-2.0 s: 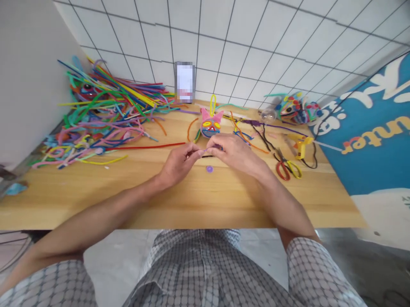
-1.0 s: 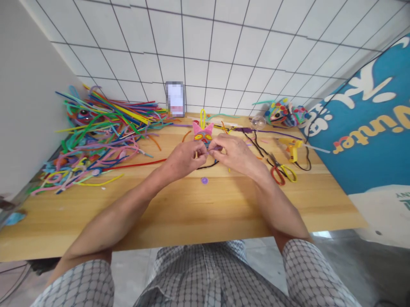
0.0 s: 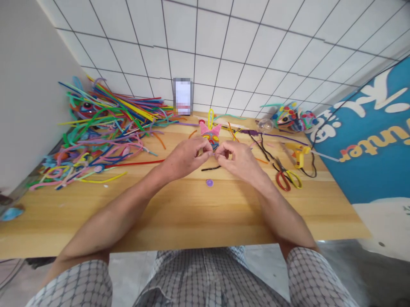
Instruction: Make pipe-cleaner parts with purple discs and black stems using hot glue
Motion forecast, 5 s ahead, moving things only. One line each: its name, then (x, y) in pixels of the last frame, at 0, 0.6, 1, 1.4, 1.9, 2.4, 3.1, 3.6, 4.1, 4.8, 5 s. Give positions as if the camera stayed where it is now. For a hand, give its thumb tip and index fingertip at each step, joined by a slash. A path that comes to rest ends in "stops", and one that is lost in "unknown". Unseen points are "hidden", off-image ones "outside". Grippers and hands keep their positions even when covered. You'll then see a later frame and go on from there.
light purple pipe cleaner: (214, 153) (229, 168) (212, 166) (220, 177) (214, 172) (218, 180) (224, 178) (224, 171) (215, 169) (221, 168) (228, 172)
left hand: (208, 153)/(208, 156) (209, 154)/(206, 158) (212, 143)/(208, 149) (211, 151)/(208, 155) (217, 147)/(209, 151) (212, 151)/(207, 154) (214, 149)/(209, 153) (215, 141)/(210, 150) (215, 142)/(209, 149) (215, 139)/(209, 150) (217, 147)/(210, 151)
right hand: (219, 157)/(218, 159) (216, 157)/(218, 161) (211, 150)/(216, 155) (210, 157)/(217, 162) (209, 151)/(215, 157) (209, 155)/(215, 163) (212, 154)/(216, 161) (213, 150)/(217, 158) stops

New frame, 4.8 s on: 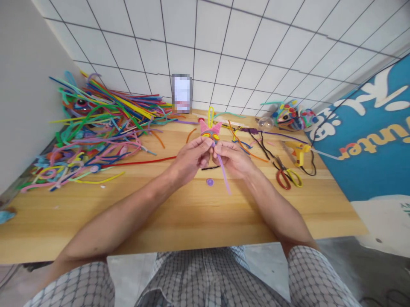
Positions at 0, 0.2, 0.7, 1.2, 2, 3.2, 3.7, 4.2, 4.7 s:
light purple pipe cleaner: (223, 167) (231, 172) (225, 170) (220, 167) (227, 169) (226, 168) (220, 167) (215, 164) (216, 165)

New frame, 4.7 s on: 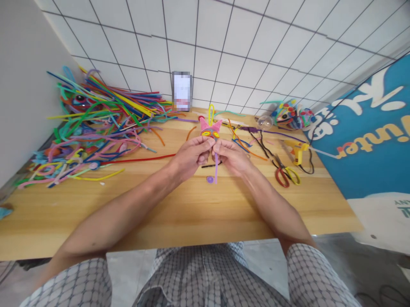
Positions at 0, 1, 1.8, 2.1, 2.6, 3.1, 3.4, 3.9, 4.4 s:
light purple pipe cleaner: (217, 161) (227, 164) (220, 160) (216, 159) (214, 160) (223, 162) (217, 160) (221, 161) (242, 155)
left hand: (220, 139)/(212, 147) (220, 143)/(213, 148) (221, 140)/(212, 147) (216, 135)/(210, 145) (218, 138)/(212, 147) (221, 141)/(212, 148) (218, 137)/(211, 146) (228, 140)/(217, 146) (243, 133)/(228, 140)
right hand: (213, 146)/(216, 153) (217, 146)/(220, 154) (215, 144)/(216, 153) (213, 143)/(214, 152) (212, 144)/(214, 152) (214, 144)/(220, 153) (213, 143)/(216, 152) (221, 144)/(219, 153) (234, 135)/(234, 147)

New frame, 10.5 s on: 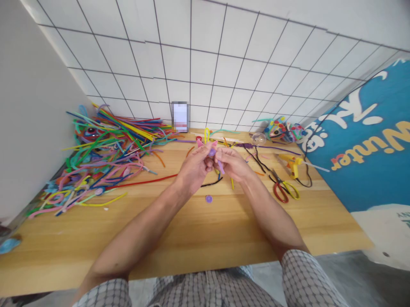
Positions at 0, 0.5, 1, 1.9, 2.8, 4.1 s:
light purple pipe cleaner: (217, 160) (215, 162) (218, 162) (219, 161) (187, 167) (211, 194)
left hand: (216, 140)/(215, 151) (217, 144)/(211, 155) (219, 146)/(212, 155) (217, 147)/(214, 153) (185, 167)/(184, 173) (207, 195)/(204, 197)
right hand: (215, 154)/(217, 162) (211, 156)/(215, 164) (213, 156)/(219, 166) (214, 155)/(221, 166) (217, 162)/(219, 166) (224, 191)/(220, 188)

